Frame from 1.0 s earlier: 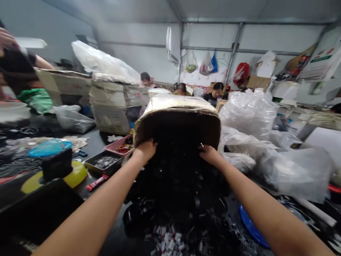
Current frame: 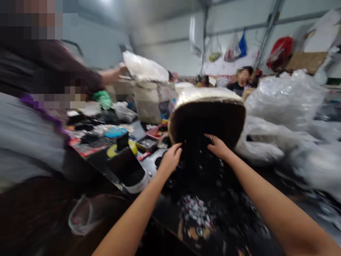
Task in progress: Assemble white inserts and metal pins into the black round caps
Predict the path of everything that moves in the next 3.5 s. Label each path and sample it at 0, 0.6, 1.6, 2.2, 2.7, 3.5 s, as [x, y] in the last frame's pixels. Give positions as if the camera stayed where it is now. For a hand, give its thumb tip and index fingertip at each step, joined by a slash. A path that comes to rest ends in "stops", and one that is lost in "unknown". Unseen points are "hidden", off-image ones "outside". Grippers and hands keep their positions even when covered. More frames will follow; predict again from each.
black round cap: hidden hidden [191, 218] [197, 203] [202, 208] [209, 215]
small metal hand tool: hidden outside [221, 228] [225, 194] [222, 234] [223, 215]
heap of black round caps: [195, 162] [199, 171] stops
left hand: [184, 152]/[183, 146] [207, 207]/[205, 191] [194, 219]/[193, 212] [196, 204]/[193, 197] unknown
right hand: [208, 146]/[204, 136] outside/[237, 247] [221, 235]/[218, 222] [224, 196]/[222, 192] [224, 237]/[224, 238] [227, 215]/[226, 214]

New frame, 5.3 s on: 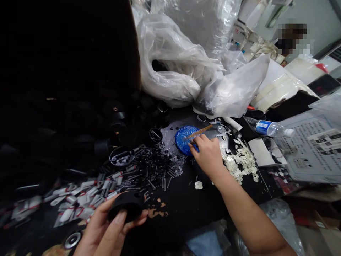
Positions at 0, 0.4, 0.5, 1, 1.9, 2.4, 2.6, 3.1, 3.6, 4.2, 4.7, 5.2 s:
black round cap: [126, 206] [134, 203] [145, 197] [147, 203] [112, 221] [123, 215] [123, 216] [130, 227] [130, 229] [120, 227] [132, 227] [144, 220]
small metal hand tool: [195, 146] [203, 154] [196, 166] [185, 194] [144, 191] [164, 204] [165, 205] [163, 221] [163, 228] [161, 222] [170, 223] [195, 183]
white insert with red band: [190, 144] [185, 153] [174, 170] [159, 195] hidden hidden hidden hidden hidden hidden hidden hidden
left hand: [122, 207]/[120, 193] [131, 203]/[130, 189] [141, 195]/[145, 187] [143, 205]/[148, 193] [104, 220]/[109, 201] [117, 215]/[124, 202] [119, 215]/[125, 204] [121, 222]/[130, 206] [127, 220]/[136, 208] [116, 220]/[123, 206] [126, 228]/[134, 215] [144, 222]/[143, 202]
right hand: [192, 144]/[193, 143] [188, 152]/[190, 156] [178, 165]/[181, 170] [166, 196]/[163, 196] [145, 190]/[149, 191] [148, 203]/[143, 199] [147, 205]/[142, 204] [140, 226]/[137, 224] [143, 228]/[141, 230] [151, 235]/[139, 228] [159, 230]/[155, 236] [186, 187]/[180, 186]

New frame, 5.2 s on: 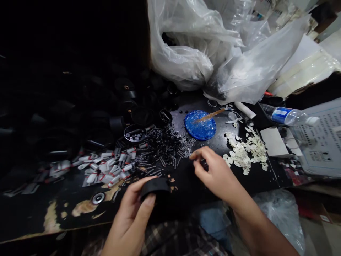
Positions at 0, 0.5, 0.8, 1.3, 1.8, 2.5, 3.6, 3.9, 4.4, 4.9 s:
black round cap: [156, 189] [157, 181] [153, 181] [168, 179] [169, 183] [147, 191] [159, 193] [159, 196] [152, 192] [165, 180]
small metal hand tool: [203, 163] [194, 165] [188, 180] [188, 188] [187, 188] [180, 187] [178, 187] [185, 190] [219, 179] [230, 168]
left hand: [156, 191]/[154, 176] [157, 177]/[162, 171] [154, 178]/[156, 170] [164, 188]/[162, 173] [164, 186]/[168, 176] [149, 187]/[154, 176] [163, 189]/[167, 184] [164, 191]/[168, 186] [162, 186]/[160, 178] [161, 186]/[160, 173]
right hand: [194, 166]/[189, 164] [187, 163]/[189, 166] [175, 179]/[175, 184] [177, 179]/[172, 183] [176, 185]/[176, 185] [172, 196]/[164, 186] [185, 191]/[177, 181] [183, 194]/[176, 188] [211, 178]/[207, 178] [219, 165]/[215, 161]

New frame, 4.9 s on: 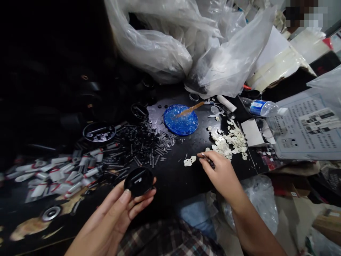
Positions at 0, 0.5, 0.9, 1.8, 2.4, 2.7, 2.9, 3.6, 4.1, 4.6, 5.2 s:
black round cap: [139, 181] [145, 184] [129, 179] [131, 193] hidden hidden hidden hidden hidden hidden hidden
black round cap: hidden hidden hidden hidden outside outside [69, 213] [3, 216] outside outside [43, 206]
small metal hand tool: [209, 161] [183, 174] [161, 193] [149, 206] [104, 232] [108, 214] [113, 199] [94, 184] [81, 169] [97, 173] [118, 180]
white insert with red band: hidden hidden hidden hidden hidden hidden hidden hidden hidden [55, 192] [86, 184]
flat white plastic plate: [193, 159] [170, 177] [144, 188] [136, 192] hidden hidden hidden hidden hidden hidden hidden
left hand: [132, 189]/[134, 174] [135, 190]/[142, 178] [121, 185]/[134, 176] [134, 191]/[130, 187] outside outside [58, 239]/[44, 214] outside/[17, 189] outside outside/[14, 190] [39, 203]/[53, 189]
right hand: [199, 159]/[195, 156] [178, 172]/[180, 176] [151, 192]/[145, 193] [140, 198]/[137, 204] [84, 241]/[72, 254] [67, 240]/[73, 226] [78, 220]/[86, 207] [72, 189]/[72, 187] [78, 171]/[80, 164] [73, 180]/[72, 179] [99, 181]/[97, 182]

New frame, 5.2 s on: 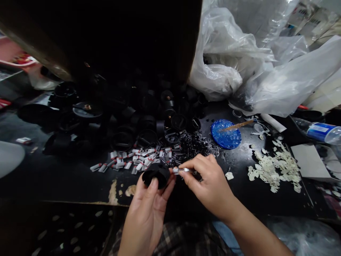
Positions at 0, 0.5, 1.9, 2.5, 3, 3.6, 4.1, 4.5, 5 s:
black round cap: [156, 176] [178, 174] [184, 176] [188, 202] [173, 175] [181, 184] [182, 193] [182, 190] [175, 188]
small metal hand tool: [193, 173] [244, 142] [219, 170] [219, 195] [204, 164] [206, 184] [212, 191] [201, 202] [199, 194]
white insert with red band: [176, 170] [233, 138] [196, 169] [198, 201] hidden hidden hidden hidden hidden
left hand: [156, 174]/[159, 167] [176, 174]/[174, 164] [181, 173]/[183, 166] [184, 194]/[188, 189] [173, 173]/[175, 164] [177, 180]/[179, 170] [182, 185]/[184, 180] [181, 182]/[183, 176] [174, 181]/[176, 175]
right hand: [182, 170]/[180, 171] [234, 140]/[236, 142] [202, 169]/[204, 171] [202, 204]/[198, 205] [201, 163]/[201, 162] [193, 181]/[192, 179] [192, 195]/[195, 196] [196, 195]/[191, 192] [197, 203]/[188, 190]

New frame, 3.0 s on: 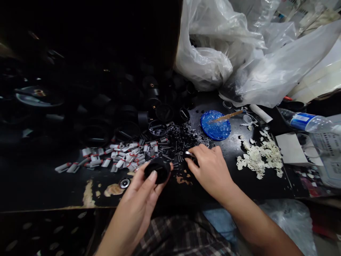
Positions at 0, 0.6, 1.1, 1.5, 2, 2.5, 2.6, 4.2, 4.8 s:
black round cap: [158, 171] [166, 181] [167, 190] [167, 187] [159, 185] [170, 184] [171, 184] hidden [178, 177]
small metal hand tool: [192, 157] [192, 179] [198, 186] [186, 198] [185, 189] [207, 162] [206, 162] [209, 186] [244, 168]
left hand: [157, 169]/[160, 159] [161, 176]/[164, 165] [166, 182]/[170, 175] [166, 178]/[168, 172] [157, 178]/[161, 171] unknown
right hand: [189, 156]/[189, 155] [178, 177]/[177, 175] [177, 192]/[181, 193] [182, 192]/[176, 189] [183, 199]/[173, 186] [204, 164]/[202, 165] [204, 162]/[202, 164] [205, 177]/[198, 174] [235, 164]/[231, 159]

